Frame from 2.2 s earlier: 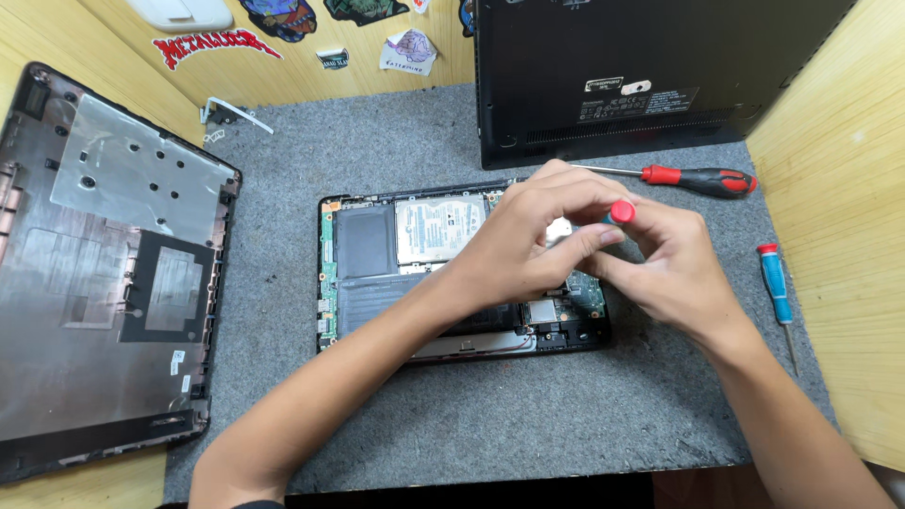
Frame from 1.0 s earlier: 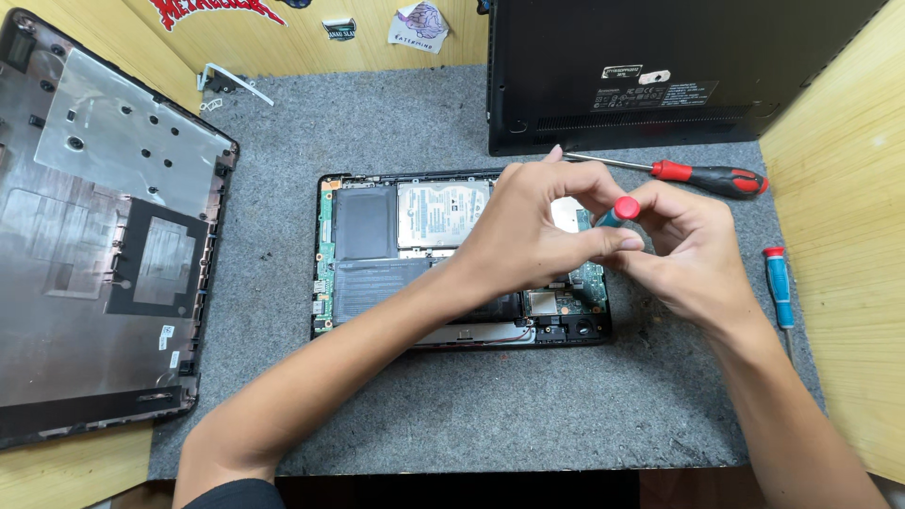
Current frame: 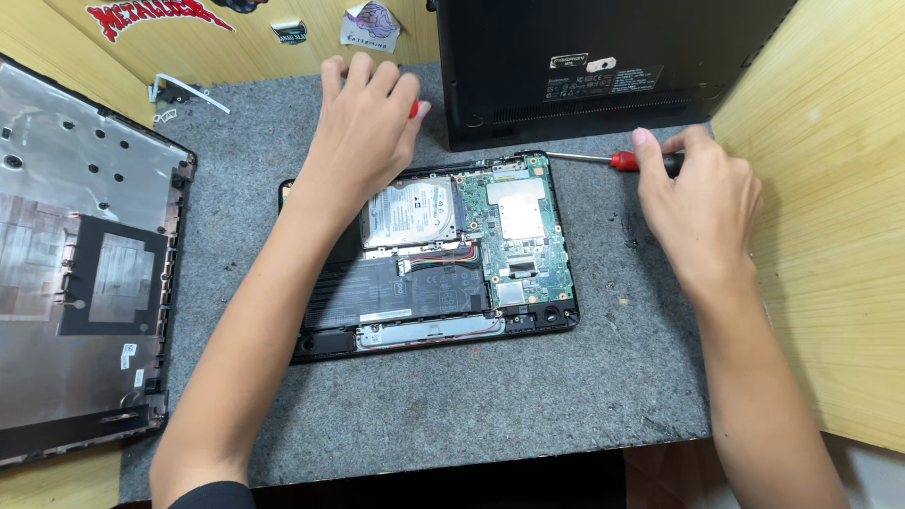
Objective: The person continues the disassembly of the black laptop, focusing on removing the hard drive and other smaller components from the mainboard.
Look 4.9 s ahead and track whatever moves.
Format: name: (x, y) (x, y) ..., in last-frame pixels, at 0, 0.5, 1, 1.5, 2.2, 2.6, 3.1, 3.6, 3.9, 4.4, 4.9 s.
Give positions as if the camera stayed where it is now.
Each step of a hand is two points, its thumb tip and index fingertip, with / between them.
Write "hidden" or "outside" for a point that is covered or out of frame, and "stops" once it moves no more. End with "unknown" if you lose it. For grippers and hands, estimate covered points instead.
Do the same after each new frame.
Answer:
small teal screwdriver with red cap: (413, 109) (419, 129) (407, 136) (395, 142) (383, 129) stops
large black and red screwdriver: (653, 163) (759, 116) (634, 180) (639, 176) (615, 133) (592, 153) (590, 147) (617, 153) (633, 157) (574, 137) (668, 130)
left hand: (421, 104)/(399, 104) (431, 140)/(413, 115) (429, 156)/(413, 121) (398, 150)/(376, 130) (638, 150)/(670, 68) (644, 170)/(660, 98) (668, 161)/(647, 72) (664, 154)/(643, 84) (629, 170)/(678, 75) (620, 156)/(571, 112) (550, 154)/(559, 152)
right hand: (642, 134)/(664, 157) (781, 95)/(808, 113) (633, 174)/(725, 170) (646, 165)/(721, 168) (588, 185)/(625, 131) (600, 210)/(616, 192) (594, 173)/(642, 102) (599, 193)/(634, 187) (607, 216)/(606, 170) (600, 181)/(591, 163) (635, 144)/(664, 114)

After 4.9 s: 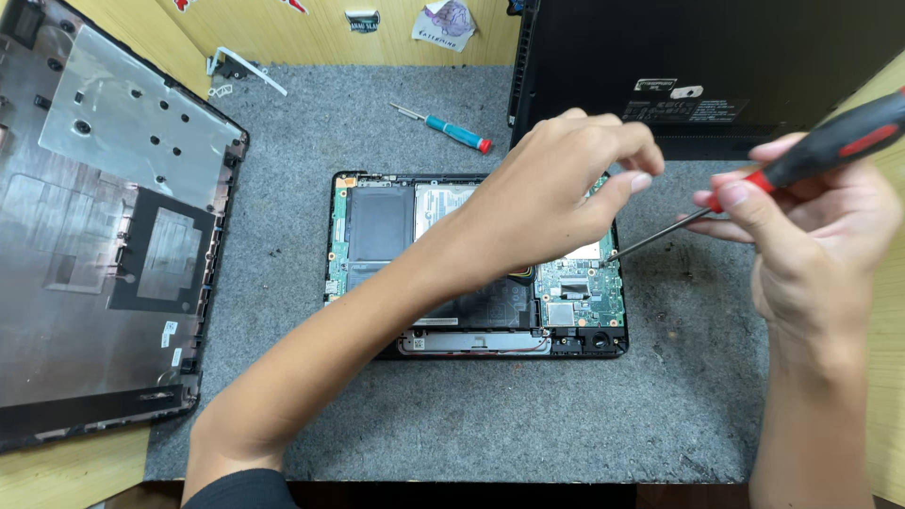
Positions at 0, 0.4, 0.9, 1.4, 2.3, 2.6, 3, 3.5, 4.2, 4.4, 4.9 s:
large black and red screwdriver: (781, 173) (761, 219) (759, 227) (754, 230) (753, 234) (737, 229) (775, 168) (753, 160) (721, 150) (698, 136) (746, 141)
left hand: (644, 181)/(652, 179) (558, 269)/(596, 200) (559, 269)/(595, 199) (560, 269)/(596, 198) (560, 269)/(595, 200) (599, 221)/(637, 167) (846, 160)/(810, 197) (869, 201)/(829, 202) (756, 176)/(750, 158) (757, 157)/(734, 115) (732, 160)/(799, 82)
right hand: (725, 178)/(760, 150) (690, 198)/(787, 192) (696, 190)/(788, 205) (690, 200)/(784, 207) (691, 203)/(787, 206) (673, 203)/(729, 228) (629, 189)/(672, 204) (609, 186)/(644, 184) (623, 181)/(662, 142) (650, 202)/(702, 108) (658, 195)/(715, 81)

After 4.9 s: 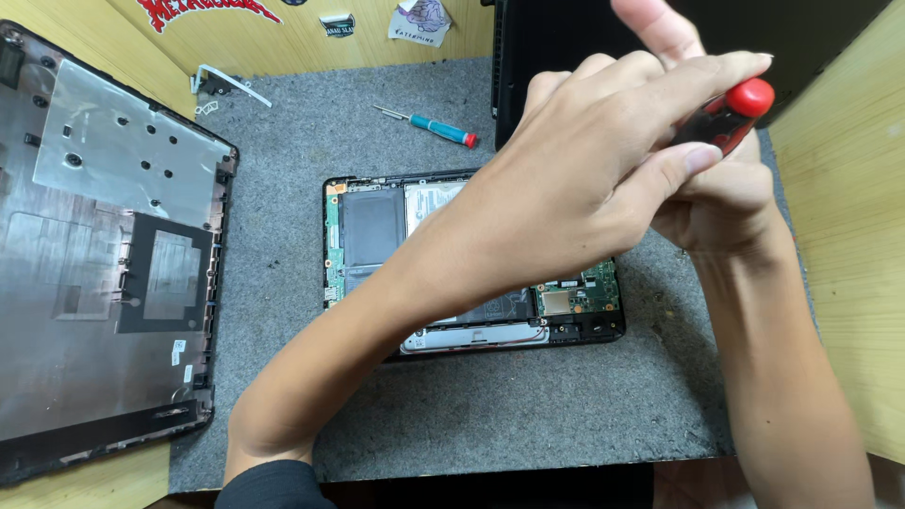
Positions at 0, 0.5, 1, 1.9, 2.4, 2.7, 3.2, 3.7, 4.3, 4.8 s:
large black and red screwdriver: (714, 130) (655, 142) (679, 163) (653, 154) (639, 164) (674, 135) (843, 89) (899, 78) (848, 108) (763, 136)
left hand: (702, 150)/(760, 69) (721, 152)/(623, 119) (731, 201)/(712, 156) (705, 179)/(689, 114) (721, 212)/(668, 101) (673, 153)/(701, 56) (656, 223)/(682, 208) (680, 242)/(660, 243) (613, 143)/(621, 148) (638, 272)/(625, 234)
right hand: (634, 189)/(681, 72) (622, 195)/(676, 168) (638, 252)/(619, 193) (617, 223)/(624, 206) (605, 217)/(627, 212) (643, 177)/(635, 152) (827, 87)/(816, 73) (867, 71)/(874, 63) (794, 121)/(818, 94) (727, 131)/(730, 124)

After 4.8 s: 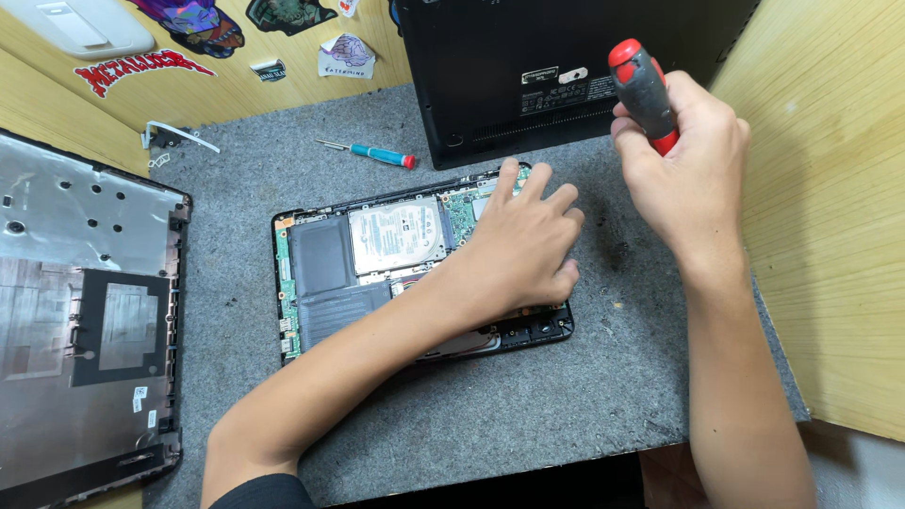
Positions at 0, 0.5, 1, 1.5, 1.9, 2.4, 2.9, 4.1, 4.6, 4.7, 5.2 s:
large black and red screwdriver: (656, 124) (717, 108) (723, 105) (700, 91) (554, 106) (481, 105) (466, 123) (407, 133) (386, 158) (420, 152) (389, 148)
left hand: (576, 266)/(561, 231) (570, 240)/(556, 248) (604, 224)/(592, 227) (540, 176)/(558, 181) (468, 244)/(465, 171) (453, 289)/(462, 161) (445, 286)/(459, 172) (416, 132)/(456, 109) (412, 132)/(378, 138) (423, 134)/(422, 80) (431, 143)/(388, 101)
right hand: (624, 124)/(625, 117) (674, 82)/(677, 83) (684, 80)/(688, 81) (651, 78)/(654, 97) (512, 99)/(514, 54) (461, 23)/(476, 80) (423, 52)/(457, 90) (438, 195)/(452, 177) (423, 201)/(450, 179) (442, 193)/(491, 164) (417, 214)/(443, 165)

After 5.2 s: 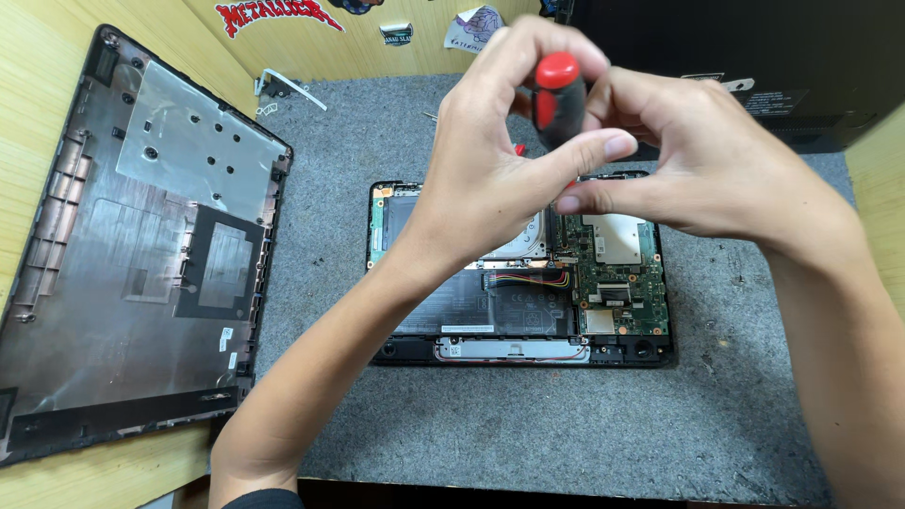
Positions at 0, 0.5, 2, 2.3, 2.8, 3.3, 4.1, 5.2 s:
large black and red screwdriver: (561, 133) (634, 169) (602, 136) (629, 142) (600, 151) (602, 149) (642, 121) (902, 19)
left hand: (634, 136)/(599, 82) (604, 143)/(619, 44) (640, 154)/(619, 25) (638, 146)/(681, 41) (660, 190)/(626, 6) (658, 176)/(594, 118) (622, 110)/(611, 64) (699, 258)/(691, 256)
right hand: (558, 208)/(601, 161) (606, 232)/(593, 195) (575, 204)/(546, 158) (600, 208)/(606, 170) (582, 201)/(583, 173) (609, 188)/(575, 136) (598, 169)/(600, 139) outside

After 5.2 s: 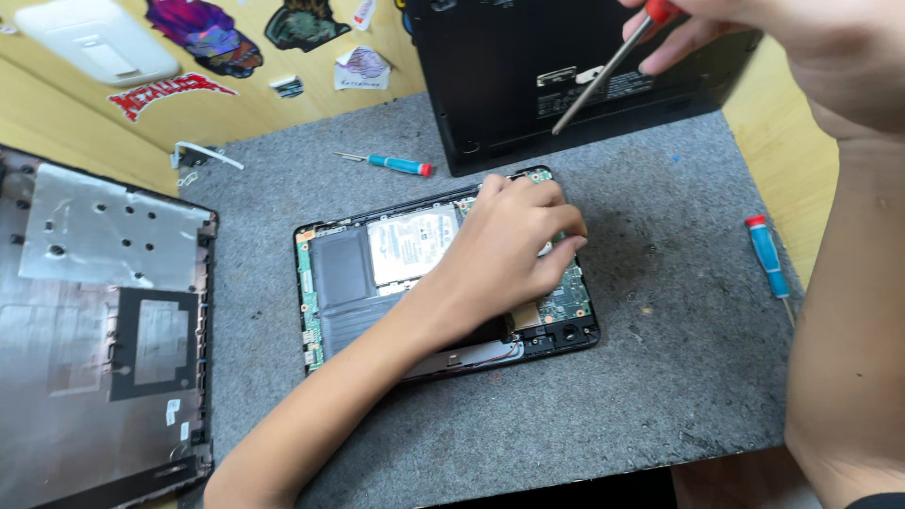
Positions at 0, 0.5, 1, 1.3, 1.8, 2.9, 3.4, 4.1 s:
large black and red screwdriver: (653, 14) (659, 21) (665, 28) (530, 96) (607, 110) (585, 180) (593, 176) (591, 189)
opened laptop with exposed mainboard: (444, 281) (444, 281) (444, 281) (444, 281) (444, 281) (422, 357) stops
left hand: (580, 244)/(575, 243) (605, 230)/(616, 231) (515, 197)/(513, 175) (487, 218)/(483, 182) (496, 268)/(476, 205) (479, 283)/(493, 233) stops

